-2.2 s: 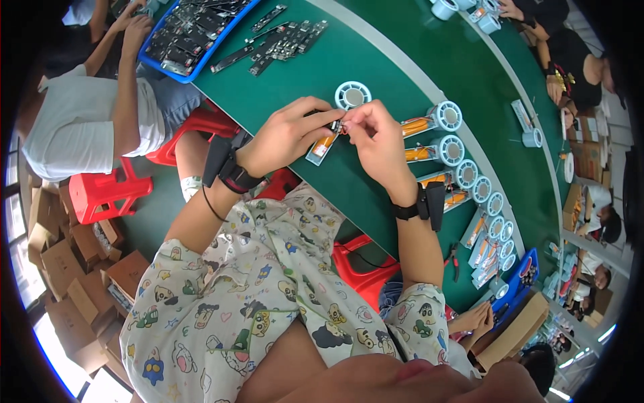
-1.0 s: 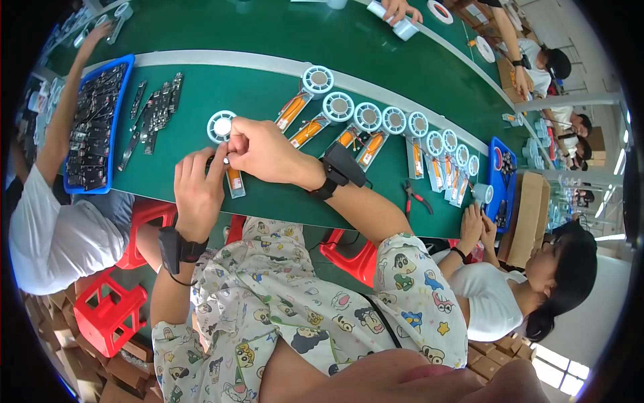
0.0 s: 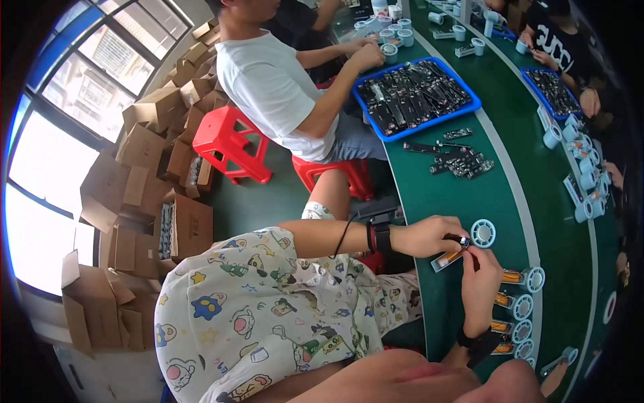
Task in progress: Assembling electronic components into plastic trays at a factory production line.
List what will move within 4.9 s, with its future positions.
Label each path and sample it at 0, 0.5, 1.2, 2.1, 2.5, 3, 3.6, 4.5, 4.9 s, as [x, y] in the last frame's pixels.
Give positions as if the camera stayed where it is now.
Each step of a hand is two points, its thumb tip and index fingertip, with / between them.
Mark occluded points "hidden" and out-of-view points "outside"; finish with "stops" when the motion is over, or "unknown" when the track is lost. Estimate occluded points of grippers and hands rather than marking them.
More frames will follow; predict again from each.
light blue handheld fan with orange battery: [464, 248] [463, 248] [489, 248] [474, 244] [470, 242] [470, 247] [470, 243] [589, 259] [609, 287]
narrow black circuit board: [459, 241] [459, 237] [444, 245] [449, 251] [448, 248] [450, 252] [453, 233] [575, 263] hidden
left hand: [457, 249]/[466, 240] [461, 250]/[467, 241] [453, 237]/[455, 234] [456, 239]/[459, 234] [456, 234]/[461, 231] [458, 237]/[462, 235] [446, 230]/[451, 221] [460, 278]/[465, 277] [461, 269]/[467, 268]
right hand: [469, 251]/[473, 245] [470, 246]/[473, 240] [457, 256]/[465, 253] [469, 246]/[471, 247] [458, 259]/[467, 248] [486, 253]/[490, 248] [442, 264]/[460, 271] [582, 292]/[575, 282] [604, 294]/[600, 296]

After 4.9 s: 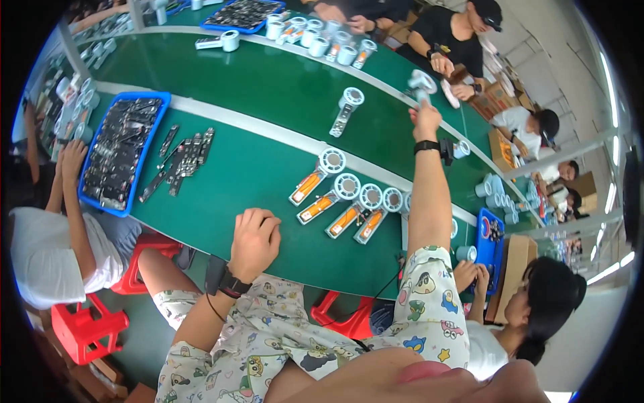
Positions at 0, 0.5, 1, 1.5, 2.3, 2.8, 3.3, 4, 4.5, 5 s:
light blue handheld fan with orange battery: [423, 91] [438, 101] [431, 101] [423, 106] stops
light blue handheld fan with orange battery: [318, 175] [318, 175] [318, 175] [318, 175] [322, 175] [277, 211] [279, 208] [276, 204] [274, 209] [272, 209]
narrow black circuit board: hidden hidden hidden hidden hidden hidden hidden [242, 184] [247, 201] [241, 201]
left hand: [274, 229]/[277, 223] [276, 231]/[277, 220] [278, 228]/[279, 219] [280, 229]/[280, 221] [234, 205]/[235, 197] [203, 151]/[200, 142] [205, 145]/[201, 137] [244, 192]/[246, 185] [263, 212]/[260, 194] [260, 212]/[261, 198]
right hand: [423, 98]/[422, 103] [436, 106]/[434, 114] [414, 106]/[413, 105] [353, 183]/[359, 168] [325, 159]/[335, 138] [279, 195]/[288, 172] [282, 193]/[292, 172] [295, 200]/[300, 183] [274, 219]/[272, 207] [270, 217]/[269, 210]

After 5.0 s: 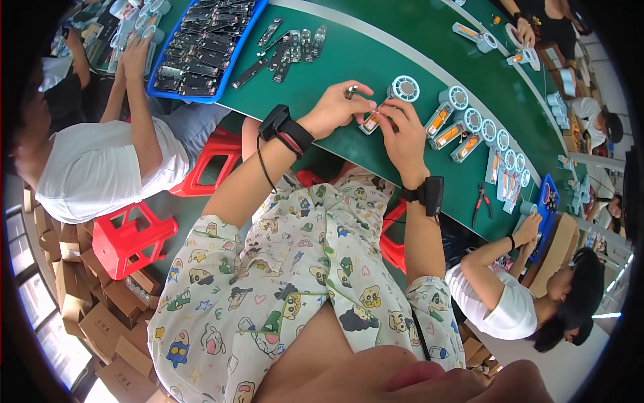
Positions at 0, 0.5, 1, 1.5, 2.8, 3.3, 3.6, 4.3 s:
narrow black circuit board: [351, 95] [366, 97] [365, 117] [367, 99] [365, 103] [365, 103] [366, 100] [369, 107]

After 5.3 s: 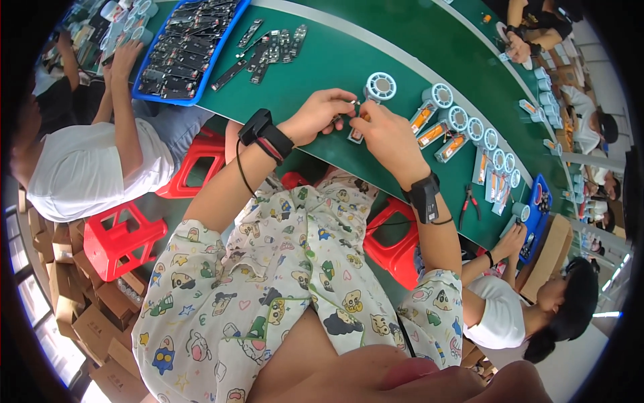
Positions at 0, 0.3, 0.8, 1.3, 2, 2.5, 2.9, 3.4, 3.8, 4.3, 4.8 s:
narrow black circuit board: [350, 110] [350, 108] [348, 109] [364, 113] [352, 104] [347, 103] [323, 104] [325, 117] [329, 118] [326, 117] [338, 98]
left hand: [353, 105]/[357, 103] [355, 110]/[359, 106] [354, 109]/[359, 106] [364, 121]/[363, 105] [353, 112]/[356, 96] [347, 112]/[353, 100] [335, 111]/[336, 98] [330, 120]/[332, 110] [333, 122]/[335, 111] [330, 118]/[330, 107] [342, 110]/[344, 106]
right hand: [367, 128]/[360, 124] [362, 130]/[360, 125] [358, 126]/[359, 121] [373, 127]/[372, 122] [359, 133]/[360, 125] [351, 121]/[355, 112] [436, 140]/[446, 142] [439, 148]/[445, 151] [441, 152]/[450, 152] [440, 149]/[448, 154] [360, 130]/[358, 119]

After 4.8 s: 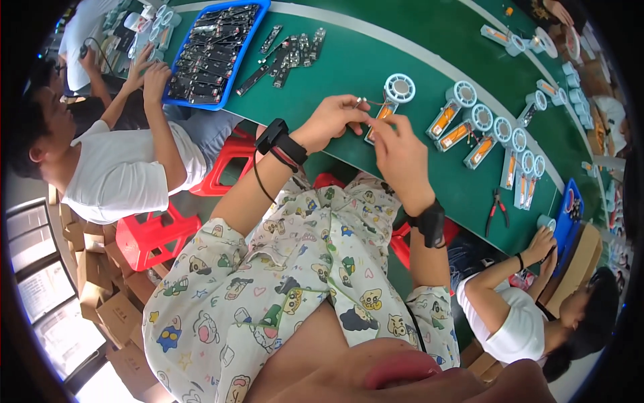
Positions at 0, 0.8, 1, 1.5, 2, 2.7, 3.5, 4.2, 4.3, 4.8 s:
light blue handheld fan with orange battery: [387, 109] [394, 113] [393, 112] [389, 112] [393, 118] [381, 117] [385, 125] stops
narrow black circuit board: [357, 105] [377, 114] [375, 115] [376, 117] [382, 126] [375, 133] [362, 130] [362, 116] [366, 117] [367, 117]
left hand: [361, 116]/[364, 112] [378, 124]/[380, 107] [377, 126]/[381, 108] [378, 128]/[384, 110] [383, 138]/[390, 119] [375, 140]/[384, 119] [364, 138]/[363, 116] [364, 123]/[371, 109] [365, 124]/[372, 110] [359, 123]/[369, 112]
right hand: [378, 136]/[375, 125] [393, 114]/[393, 112] [391, 116]/[392, 113] [391, 122]/[391, 117] [397, 127]/[397, 125] [385, 133]/[391, 125] [383, 107]/[379, 97] [380, 118]/[377, 105] stops

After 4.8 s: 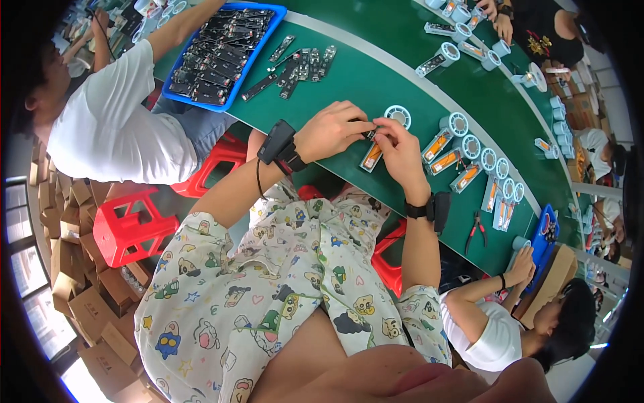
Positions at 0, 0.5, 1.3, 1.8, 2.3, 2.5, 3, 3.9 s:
narrow black circuit board: [368, 133] [369, 135] [368, 131] [378, 136] [374, 147] [372, 147] [376, 150] [388, 155]
left hand: [360, 138]/[371, 129] [358, 141]/[371, 133] [370, 142]/[379, 128] [387, 143]/[387, 142] [385, 141]/[386, 139] [384, 144]/[384, 142] [389, 144]/[385, 141] [390, 146]/[384, 140]
right hand: [379, 134]/[376, 121] [377, 141]/[376, 129] [387, 143]/[387, 137] [388, 140]/[393, 134] [392, 138]/[395, 135] [392, 139]/[393, 136] [396, 137]/[397, 135] [396, 147]/[399, 140]

